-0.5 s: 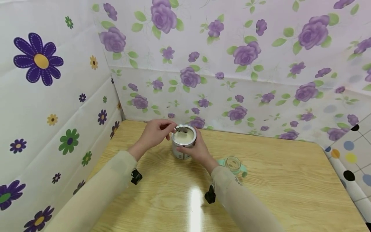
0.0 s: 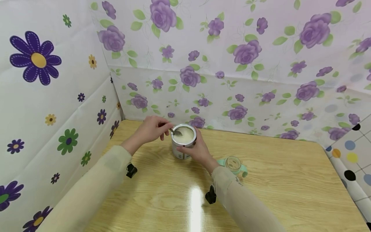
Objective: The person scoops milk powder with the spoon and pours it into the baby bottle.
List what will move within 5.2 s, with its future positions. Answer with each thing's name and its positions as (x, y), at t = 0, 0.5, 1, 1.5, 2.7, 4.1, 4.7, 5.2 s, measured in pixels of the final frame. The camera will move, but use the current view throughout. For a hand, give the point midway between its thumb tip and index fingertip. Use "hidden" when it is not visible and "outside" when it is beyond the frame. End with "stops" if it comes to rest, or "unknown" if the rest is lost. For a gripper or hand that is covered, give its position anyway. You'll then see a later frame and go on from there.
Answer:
left hand: (172, 127) (170, 124) (168, 123) (169, 123) (169, 121) (164, 124) stops
right hand: (183, 136) (182, 135) (182, 136) (182, 136) (182, 136) (182, 136) (184, 135) (190, 131)

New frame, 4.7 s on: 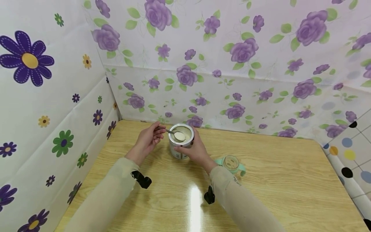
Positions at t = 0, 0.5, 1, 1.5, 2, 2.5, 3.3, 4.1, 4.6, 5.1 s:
metal spoon: (171, 132) (172, 131) (172, 126) (178, 123) (196, 130) (217, 143) (224, 152) stops
left hand: (161, 124) (161, 123) (161, 118) (167, 115) (184, 119) (205, 132) (217, 140) (222, 143) (220, 145) (218, 145)
right hand: (181, 135) (187, 130) (219, 143) (228, 159) (223, 163) stops

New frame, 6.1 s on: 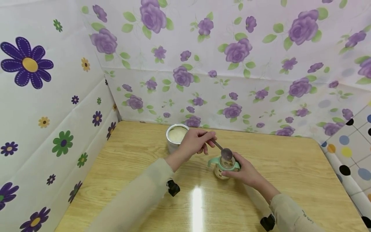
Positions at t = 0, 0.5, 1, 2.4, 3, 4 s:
metal spoon: (219, 146) (184, 125) (169, 126) (171, 131) (170, 130) (176, 133)
left hand: (212, 135) (177, 116) (165, 120) (165, 122) (165, 119) (170, 125)
right hand: (220, 161) (220, 162) (220, 162) (183, 134) (178, 134) (177, 134)

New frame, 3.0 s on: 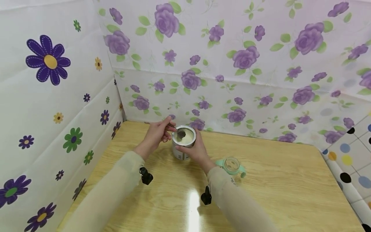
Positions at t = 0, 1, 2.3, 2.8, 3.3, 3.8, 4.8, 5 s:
left hand: (172, 121) (176, 126) (165, 125) stops

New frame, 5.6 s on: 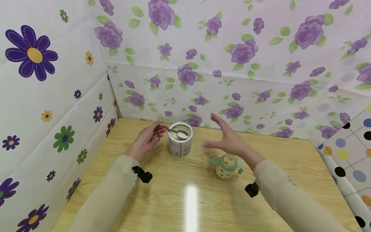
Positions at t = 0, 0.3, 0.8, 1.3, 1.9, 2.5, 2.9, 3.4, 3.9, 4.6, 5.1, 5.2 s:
metal spoon: (173, 131) (173, 127) (178, 123) (200, 128) (216, 143) (223, 150) (225, 152) (225, 154) (222, 153) (224, 150) (221, 143) (216, 137)
left hand: (162, 123) (162, 119) (165, 116) (186, 119) (204, 133) (215, 138) (221, 141) (222, 145) (216, 145) (220, 139) (213, 133) (207, 128)
right hand: (204, 128) (224, 145) (222, 158) (221, 161) stops

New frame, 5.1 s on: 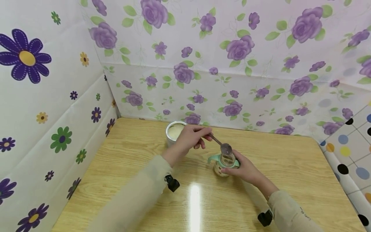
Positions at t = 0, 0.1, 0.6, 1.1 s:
metal spoon: (217, 141) (212, 136) (175, 119) (170, 128)
left hand: (209, 131) (203, 126) (166, 111) (162, 121)

